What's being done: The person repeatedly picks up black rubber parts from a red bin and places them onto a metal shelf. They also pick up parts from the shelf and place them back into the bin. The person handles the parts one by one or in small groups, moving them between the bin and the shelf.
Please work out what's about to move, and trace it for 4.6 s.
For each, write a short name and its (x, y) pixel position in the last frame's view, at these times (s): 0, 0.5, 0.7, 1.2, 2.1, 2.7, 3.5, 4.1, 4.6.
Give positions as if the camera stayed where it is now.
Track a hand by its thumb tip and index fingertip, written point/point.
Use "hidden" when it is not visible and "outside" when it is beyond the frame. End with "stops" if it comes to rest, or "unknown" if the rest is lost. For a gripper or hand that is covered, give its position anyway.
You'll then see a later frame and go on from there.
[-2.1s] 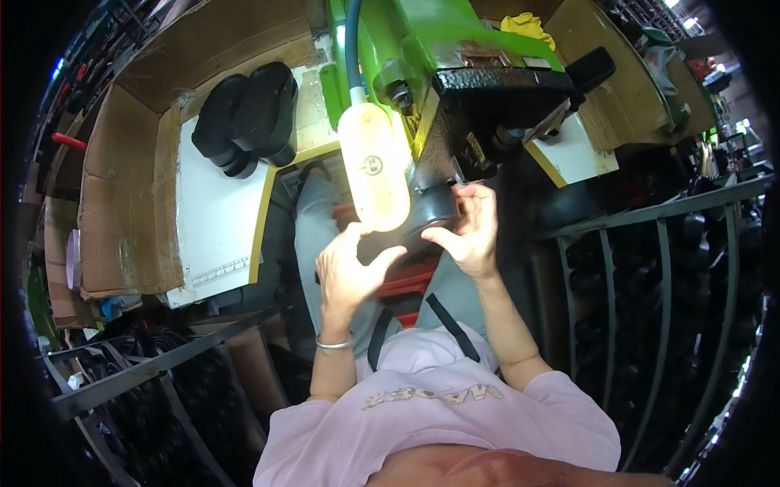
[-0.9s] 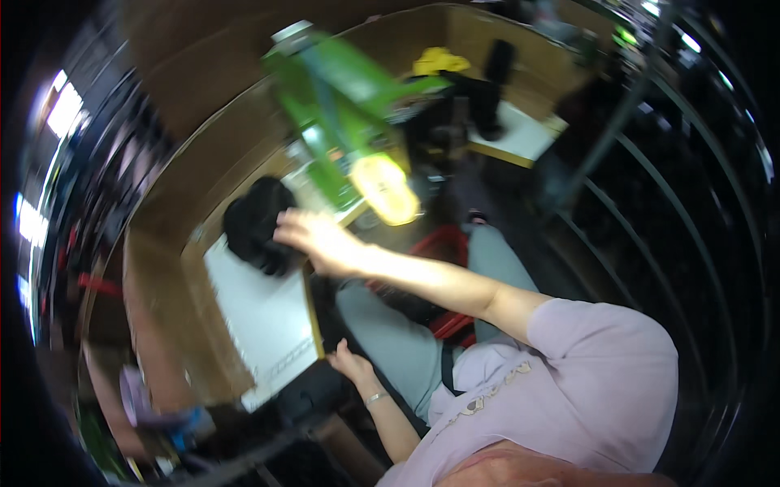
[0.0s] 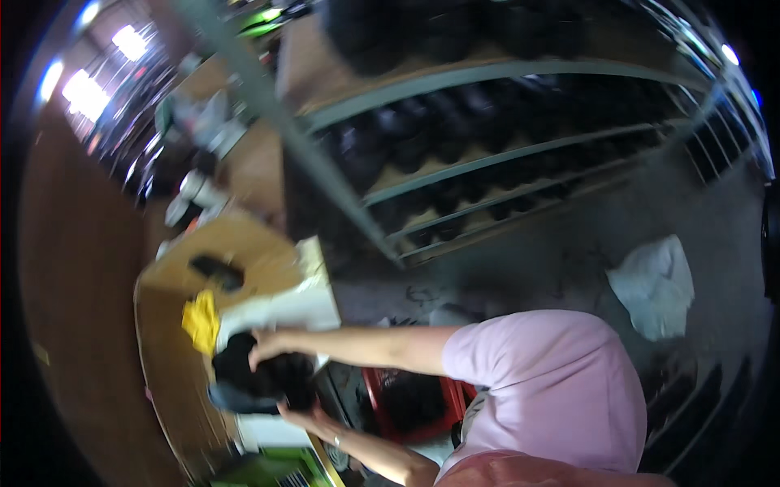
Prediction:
stack of black rubber soles: (262, 375) (410, 317) (494, 275) (687, 129) (624, 37) stops
stack of black rubber soles: outside outside outside outside outside outside outside outside (683, 229)
left hand: (279, 396)/(281, 383) (435, 367)/(418, 363) (479, 367)/(481, 348) (668, 200)/(633, 138) (636, 86)/(615, 78) (499, 469)/(497, 462) outside outside (663, 270)/(655, 245)
right hand: (257, 370)/(261, 351) (446, 333)/(439, 278) (542, 316)/(553, 261) (734, 191)/(720, 167) (663, 56)/(651, 48) (590, 267)/(583, 247) outside outside/(444, 460) (725, 244)/(696, 211)

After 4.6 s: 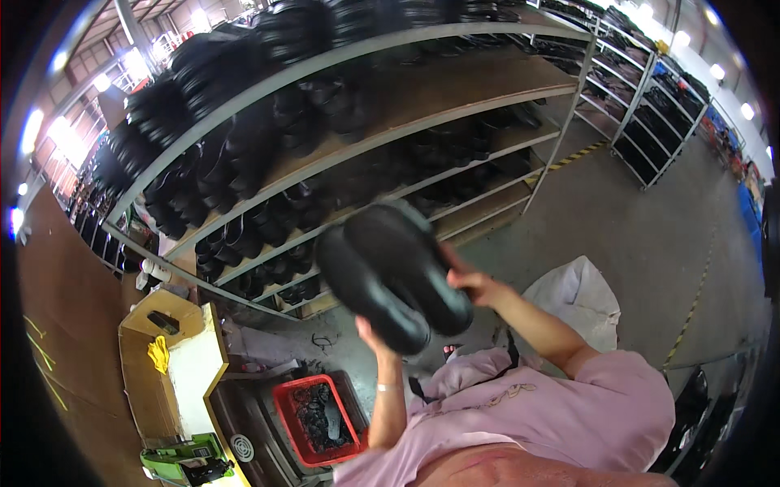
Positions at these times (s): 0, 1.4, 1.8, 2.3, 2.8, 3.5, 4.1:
stack of black rubber soles: (392, 274) (411, 80) stops
bunch of black rubber soles: hidden (469, 138) (469, 138) (469, 138) (450, 136) (441, 122) (450, 139)
left hand: (355, 317)/(365, 294) (441, 167)/(440, 168) (479, 193)/(478, 193) (476, 236)/(475, 234) (465, 235)/(463, 234) (442, 163)/(430, 168) (430, 140)/(411, 158)
right hand: (450, 278)/(433, 246) (504, 136)/(508, 140) (500, 120)/(498, 118) (487, 88)/(480, 90) (456, 122)/(448, 101) (439, 94)/(424, 86) (481, 127)/(478, 132)

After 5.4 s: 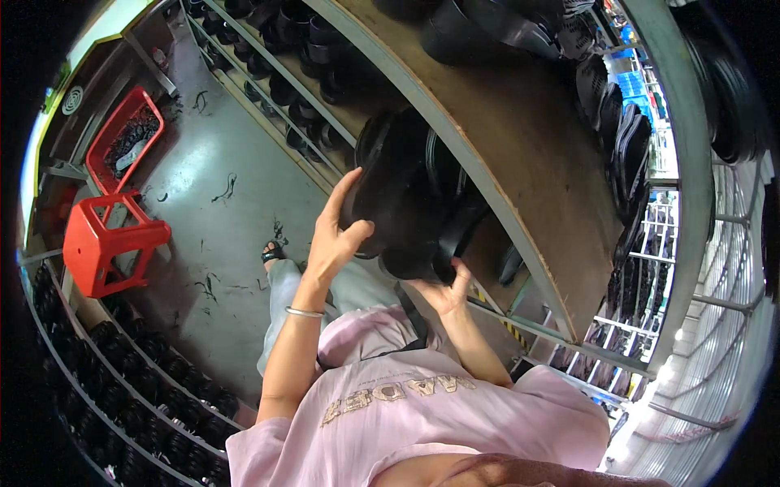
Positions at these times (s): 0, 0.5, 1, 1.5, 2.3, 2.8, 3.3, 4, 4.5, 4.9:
bunch of black rubber soles: (417, 195) (388, 250) (339, 254) (229, 227) (48, 168) hidden hidden hidden hidden hidden
loose black rubber sole: hidden (419, 147) (419, 147) (419, 147) hidden hidden hidden (396, 151) (422, 182) (438, 191)
bunch of black rubber soles: hidden hidden hidden hidden hidden hidden hidden (312, 51) (297, 44) (300, 51)
left hand: (365, 226)/(358, 174) (316, 289)/(321, 225) (276, 262)/(301, 213) (163, 253)/(185, 198) (43, 233)/(38, 220) unknown
right hand: (453, 258)/(431, 244) (428, 326)/(408, 303) (366, 316)/(356, 299) (266, 303)/(262, 286) (69, 164)/(70, 161) unknown

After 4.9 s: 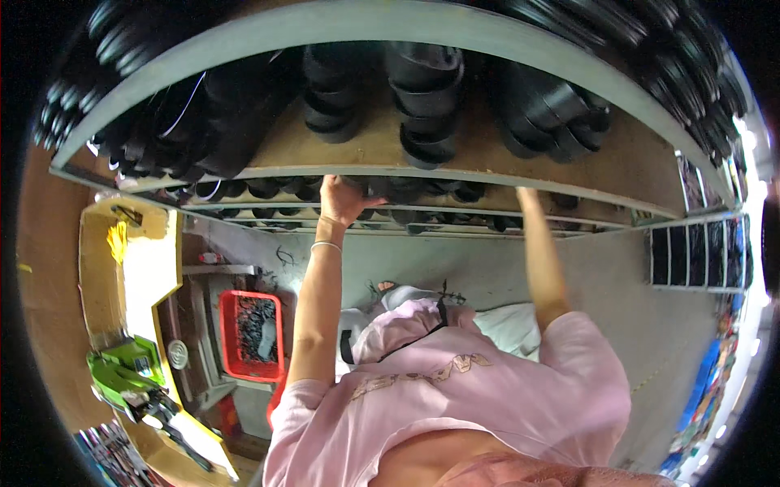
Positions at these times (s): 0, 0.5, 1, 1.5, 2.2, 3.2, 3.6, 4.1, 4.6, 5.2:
bunch of black rubber soles: (414, 190) (435, 187) (446, 181) (436, 194) (449, 242) (281, 372) (213, 432) (172, 438) stops
bunch of black rubber soles: hidden hidden hidden hidden hidden hidden hidden hidden (295, 158) (317, 189)
left hand: (335, 167)/(365, 158) (360, 157)/(386, 153) (365, 157)/(390, 153) (357, 145)/(382, 146) (404, 240)/(403, 203) (247, 414)/(243, 398) (212, 477)/(210, 467) (224, 423)/(224, 419) (205, 269)/(213, 258) (270, 159)/(288, 162)
right hand: (524, 147)/(519, 145) (511, 147)/(500, 143) (490, 156)/(480, 156) (498, 149)/(480, 149) (499, 258)/(483, 241) (272, 377)/(274, 382) (174, 436)/(180, 433) (267, 378)/(271, 366) (340, 225)/(351, 218) (358, 153)/(365, 140)

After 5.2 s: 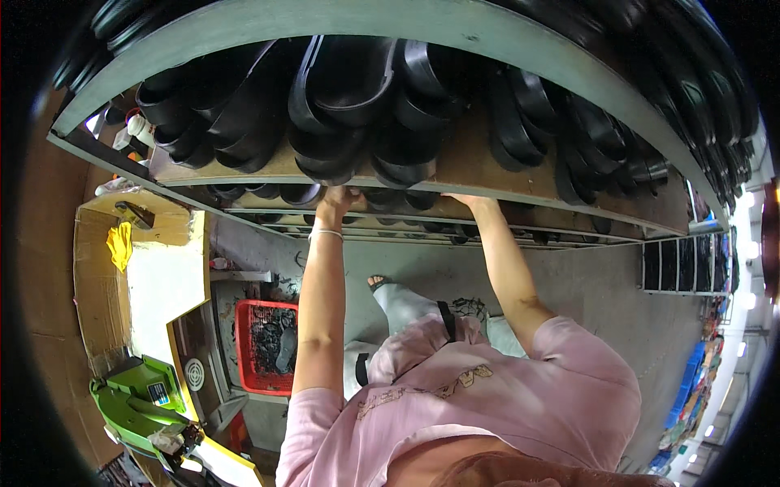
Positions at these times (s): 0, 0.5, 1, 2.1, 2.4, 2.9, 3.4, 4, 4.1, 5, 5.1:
bunch of black rubber soles: (400, 198) (419, 227) (343, 306) (225, 476) stops
bunch of black rubber soles: (262, 192) (262, 192) (262, 192) (262, 192) (262, 192) (262, 192) (262, 192) (285, 173) (286, 176) (315, 181) (320, 182)
left hand: (345, 161)/(359, 165) (376, 230)/(383, 206) (313, 370)/(315, 332) outside (265, 455)/(262, 435) (201, 452)/(196, 436) (226, 369)/(228, 358) (237, 148)/(230, 143) (243, 146)/(233, 142) (261, 148)/(278, 139) (269, 153)/(281, 144)
right hand: (450, 168)/(448, 154) (469, 226)/(450, 220) (398, 361)/(389, 343) (243, 471)/(226, 453) (263, 444)/(256, 436) (354, 321)/(358, 309) (439, 263)/(440, 252) (358, 138)/(345, 137) (356, 144)/(340, 141) (391, 127)/(375, 129) (394, 127)/(376, 129)

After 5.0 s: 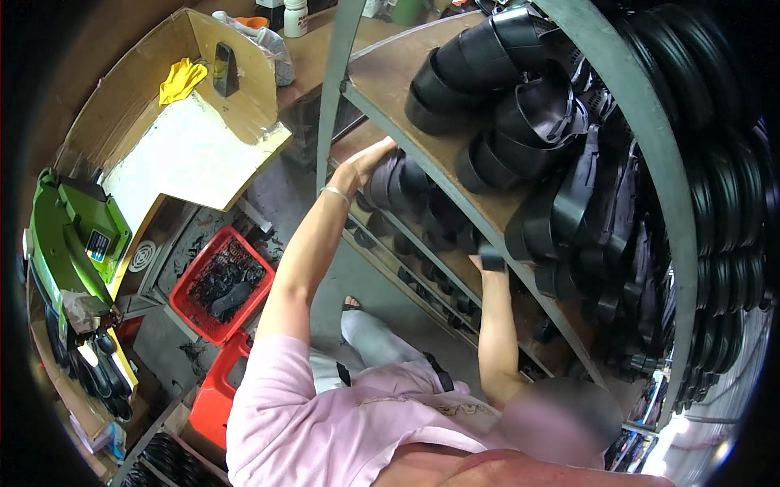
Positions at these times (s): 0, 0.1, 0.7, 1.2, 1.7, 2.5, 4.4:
bunch of black rubber soles: (433, 209) (435, 214) (446, 255) (443, 289) (394, 304) (93, 357) hidden
left hand: (408, 139)/(415, 142) (411, 150)/(414, 147) (433, 225)/(426, 189) (400, 258)/(422, 244) (341, 318)/(372, 277) (78, 398)/(78, 380) (172, 328)/(172, 326)
right hand: (504, 212)/(486, 201) (505, 214)/(487, 202) (511, 269)/(491, 256) (484, 322)/(470, 307) (437, 344)/(423, 331) (99, 329)/(97, 344) (309, 350)/(311, 343)

